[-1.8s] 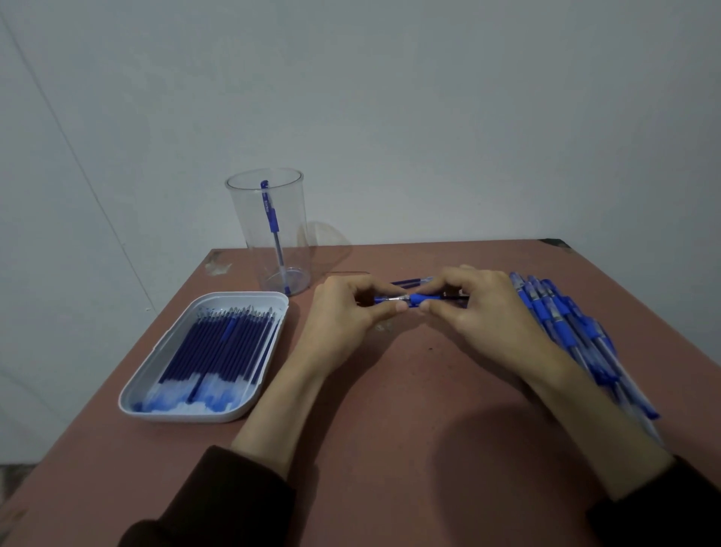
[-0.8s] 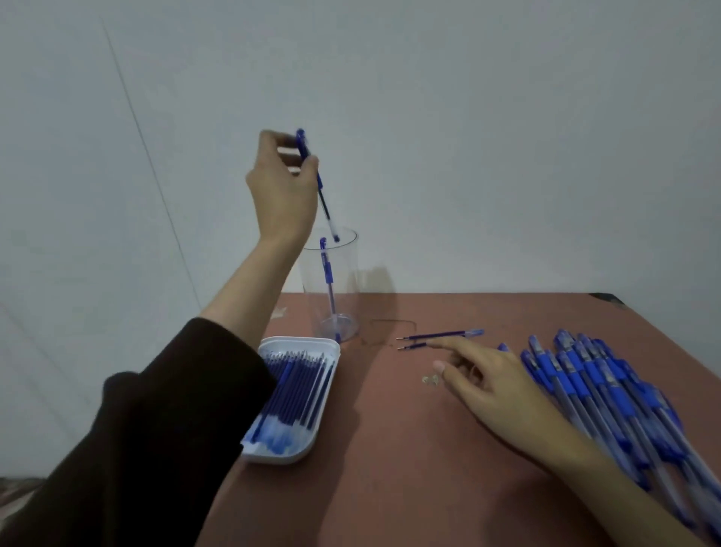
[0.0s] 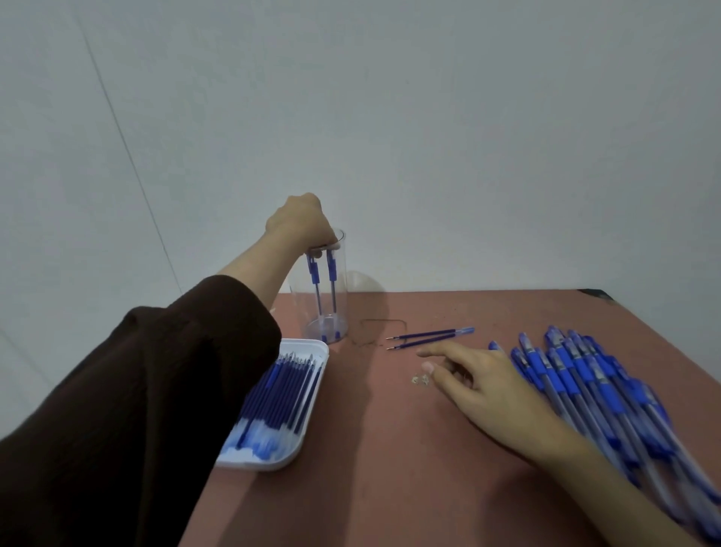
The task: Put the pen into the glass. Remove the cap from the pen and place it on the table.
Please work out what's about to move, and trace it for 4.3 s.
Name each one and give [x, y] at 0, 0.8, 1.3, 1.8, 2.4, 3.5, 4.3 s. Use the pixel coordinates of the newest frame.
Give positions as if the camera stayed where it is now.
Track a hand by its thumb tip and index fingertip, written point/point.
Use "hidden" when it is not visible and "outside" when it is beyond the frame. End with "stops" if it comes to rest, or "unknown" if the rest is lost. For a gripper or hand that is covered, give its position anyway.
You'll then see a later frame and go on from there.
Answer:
blue gel pen: hidden hidden [577, 396] [525, 348] [527, 355] [526, 358] [501, 376]
blue gel pen: hidden [542, 401] [546, 404] [524, 433] stops
clear pen cap with blue clip: hidden hidden hidden [511, 290] [501, 315] [477, 337] [430, 363]
clear pen cap with blue clip: hidden [502, 355] [503, 348] [486, 369] [486, 369] [486, 369] hidden
left hand: [330, 242]/[320, 242] [416, 350]/[426, 349] [416, 354]/[429, 352] [416, 352]/[417, 341] [403, 341]/[403, 327] [389, 342]/[395, 336] [428, 361]/[437, 351]
right hand: [425, 363]/[410, 354] [507, 352]/[515, 351] [504, 348]/[528, 371] [514, 308]/[518, 313] [492, 343]/[507, 347] [490, 344]/[503, 361] [430, 366]/[428, 349]

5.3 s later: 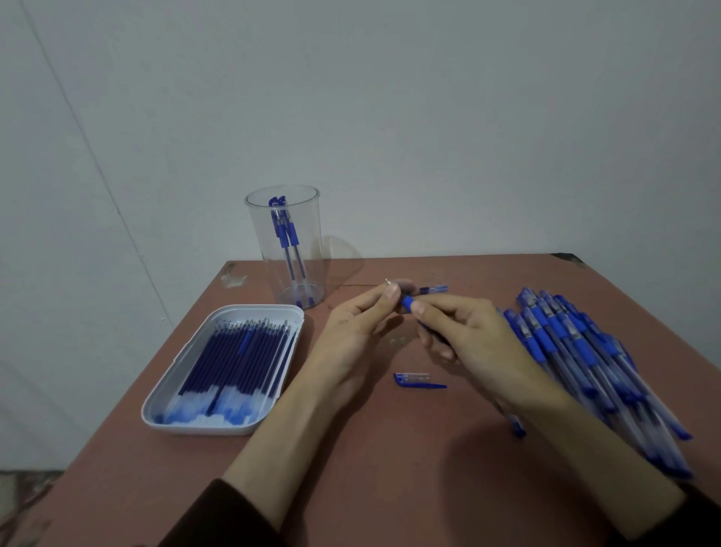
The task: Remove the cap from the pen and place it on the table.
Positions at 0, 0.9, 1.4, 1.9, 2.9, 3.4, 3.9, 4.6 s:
blue gel pen: [431, 326] [453, 307] [473, 307] [469, 314] [478, 307] [506, 302] [490, 305] [436, 341]
small silver pen tip cone: [392, 288] [401, 293] [401, 350] stops
blue ink refill: hidden hidden [451, 303] [447, 310] [419, 315] [416, 305] [410, 294] [405, 297]
left hand: [402, 290]/[421, 291] [407, 302]/[401, 271] [408, 353]/[414, 334] [408, 357]/[418, 328] [392, 316]/[400, 306] [387, 297]/[391, 289] [374, 286]/[375, 276] [275, 351]/[261, 357]
right hand: [413, 302]/[396, 318] [424, 305]/[418, 292] [442, 305]/[437, 291] [434, 313]/[426, 300] [453, 310]/[439, 303] [479, 300]/[464, 288] [463, 301]/[451, 290] [404, 336]/[398, 335]

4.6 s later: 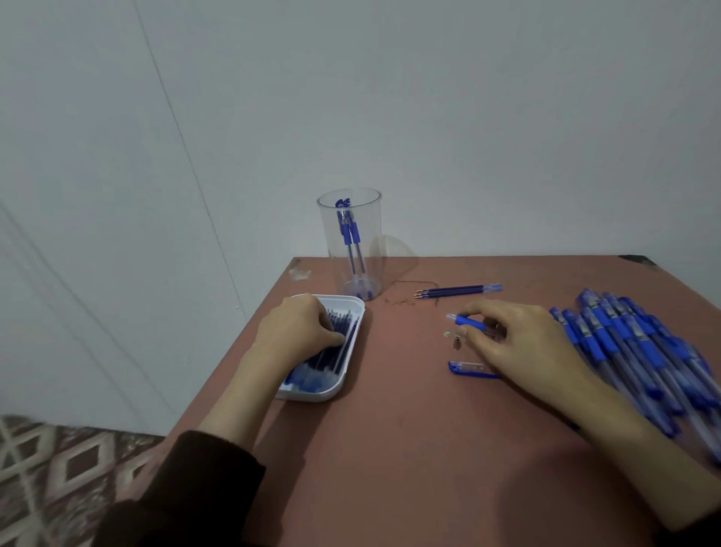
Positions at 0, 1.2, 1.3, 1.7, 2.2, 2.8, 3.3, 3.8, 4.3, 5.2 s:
blue gel pen: [491, 333] [528, 309] [528, 307] [520, 310] [539, 289] [518, 302] [513, 308] [503, 308] [499, 310] [517, 306]
small silver pen tip cone: [456, 343] [456, 343] [456, 343] [456, 343] [456, 343] [447, 281] [465, 292] [467, 273] [464, 275] [483, 274]
blue ink refill: [336, 345] [422, 277] [427, 278] [445, 283] [536, 280] [509, 297] hidden hidden hidden hidden
left hand: [339, 336]/[327, 340] [430, 279]/[423, 274] [434, 280]/[427, 275] [465, 291]/[458, 281] [471, 334]/[475, 317] [447, 282]/[450, 273] [467, 290]/[456, 267] [468, 280]/[473, 275] [471, 280]/[481, 279] [488, 379]/[488, 360]
right hand: [459, 327]/[453, 325] [500, 303]/[488, 293] [498, 301]/[488, 291] [489, 303]/[480, 291] [535, 257]/[517, 253] [491, 293]/[482, 283] [484, 301]/[474, 290] [485, 284]/[468, 282] [479, 288]/[464, 286] [502, 293]/[490, 286]

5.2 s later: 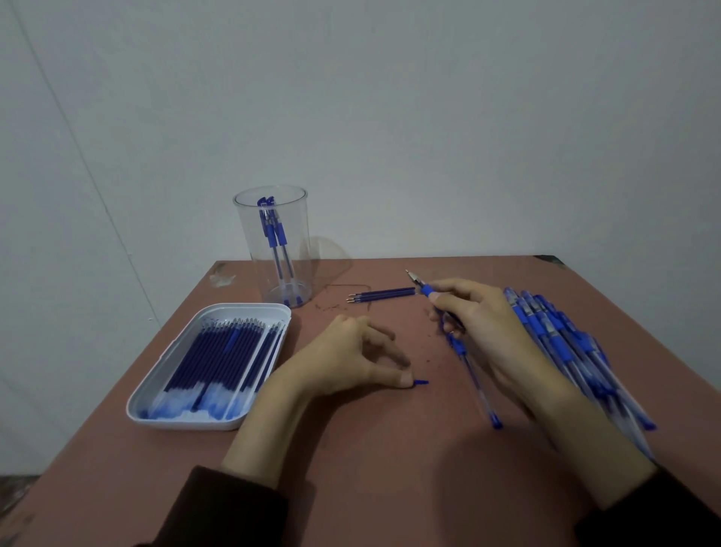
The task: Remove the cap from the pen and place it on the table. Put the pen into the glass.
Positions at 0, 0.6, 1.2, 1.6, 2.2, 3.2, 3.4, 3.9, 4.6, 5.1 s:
blue gel pen: [444, 308] [445, 313] [426, 314] [426, 315] [311, 186] [283, 240] [283, 241] stops
blue gel pen: [470, 371] [470, 371] [470, 371] [470, 371] hidden hidden hidden hidden [472, 370] [455, 320]
clear pen cap with blue clip: [403, 379] [378, 314] [380, 314] [380, 314] [269, 145] [281, 202] [280, 204] stops
clear pen cap with blue clip: hidden hidden hidden hidden hidden hidden hidden hidden [448, 324] [404, 308]
small silver pen tip cone: [412, 276] [398, 314] hidden hidden hidden hidden hidden hidden hidden hidden
left hand: [416, 385]/[417, 364] [390, 317]/[392, 308] [395, 318]/[396, 307] [396, 318]/[398, 307] [285, 158]/[269, 127] [288, 213]/[274, 201] [284, 208]/[271, 195] [265, 173]/[264, 169] [377, 309]/[386, 300] [377, 309]/[390, 286]
right hand: [430, 295]/[418, 288] [422, 315]/[406, 302] [412, 310]/[404, 309] [409, 310]/[400, 307] [391, 321]/[383, 270] [385, 328]/[370, 290] [387, 328]/[371, 294] [398, 320]/[384, 293] [451, 321]/[471, 341] [406, 309]/[396, 298]

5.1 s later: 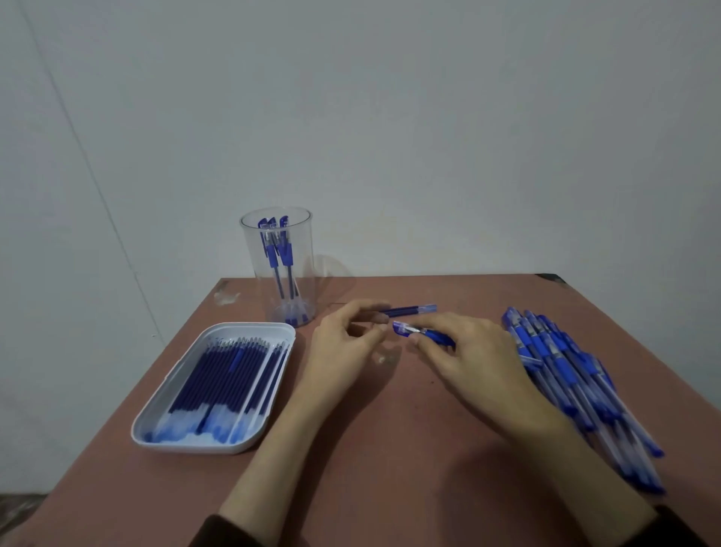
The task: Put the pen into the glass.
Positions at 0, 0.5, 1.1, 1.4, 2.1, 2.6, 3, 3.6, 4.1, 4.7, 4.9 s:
blue gel pen: [460, 344] [469, 350] [448, 335] [430, 360] [438, 333] [449, 339] [457, 334] [451, 335] [459, 336] [468, 329] [465, 331]
clear pen cap with blue clip: [408, 330] [404, 335] [429, 401] stops
small silver pen tip cone: hidden [426, 335] [411, 301] [389, 309] [408, 298] [374, 313] [405, 368] stops
blue ink refill: hidden hidden hidden hidden hidden [433, 330] [442, 325] [432, 335] [399, 338] [396, 319] [400, 320]
left hand: [381, 330]/[394, 308] [395, 332]/[400, 326] [408, 330]/[417, 321] [402, 315]/[414, 312] [397, 319]/[390, 291] [382, 313]/[378, 296] [410, 371]/[422, 348] [398, 333]/[402, 326] [385, 337]/[392, 323] [379, 316]/[382, 312] [391, 313]/[389, 310]
right hand: [410, 331]/[400, 320] [417, 340]/[412, 320] [425, 318]/[414, 315] [405, 321]/[404, 357] [417, 316]/[415, 309] [414, 329]/[417, 322] [424, 324]/[425, 318] [416, 337]/[410, 326] [432, 338]/[420, 331] [433, 326]/[426, 315] [431, 326]/[424, 315]

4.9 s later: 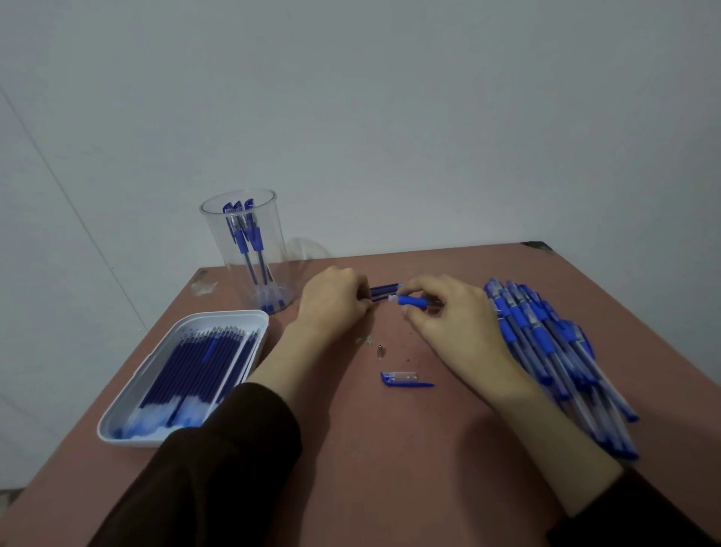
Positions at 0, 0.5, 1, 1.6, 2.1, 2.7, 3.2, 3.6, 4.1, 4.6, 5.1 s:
blue gel pen: [436, 306] [407, 326] [384, 332] [396, 325] [432, 308] [419, 314] [422, 305] [417, 306] [411, 315] [399, 324] [397, 320]
small silver pen tip cone: [381, 352] [381, 352] [381, 352] [381, 352] [381, 352] [381, 352] [381, 352] [370, 313] [360, 296] [365, 294] [360, 284]
blue ink refill: hidden hidden [235, 367] [255, 299] [322, 284] [336, 290] [406, 264] [409, 297] [403, 312] hidden hidden
left hand: [369, 292]/[368, 289] [312, 292]/[311, 291] [241, 361]/[217, 364] [242, 267]/[244, 282] [328, 282]/[311, 277] [347, 288]/[336, 280] [380, 327]/[382, 305] [375, 314]/[378, 305] [354, 299]/[357, 284] [362, 287]/[346, 259] [361, 287]/[372, 281]
right hand: [404, 303]/[396, 293] [380, 316]/[369, 310] [368, 336]/[347, 315] [381, 328]/[362, 308] [410, 307]/[394, 296] [394, 313]/[383, 299] [409, 279]/[398, 269] [402, 291]/[391, 279] [383, 310]/[374, 295] [379, 302]/[362, 305] [375, 301]/[358, 297]

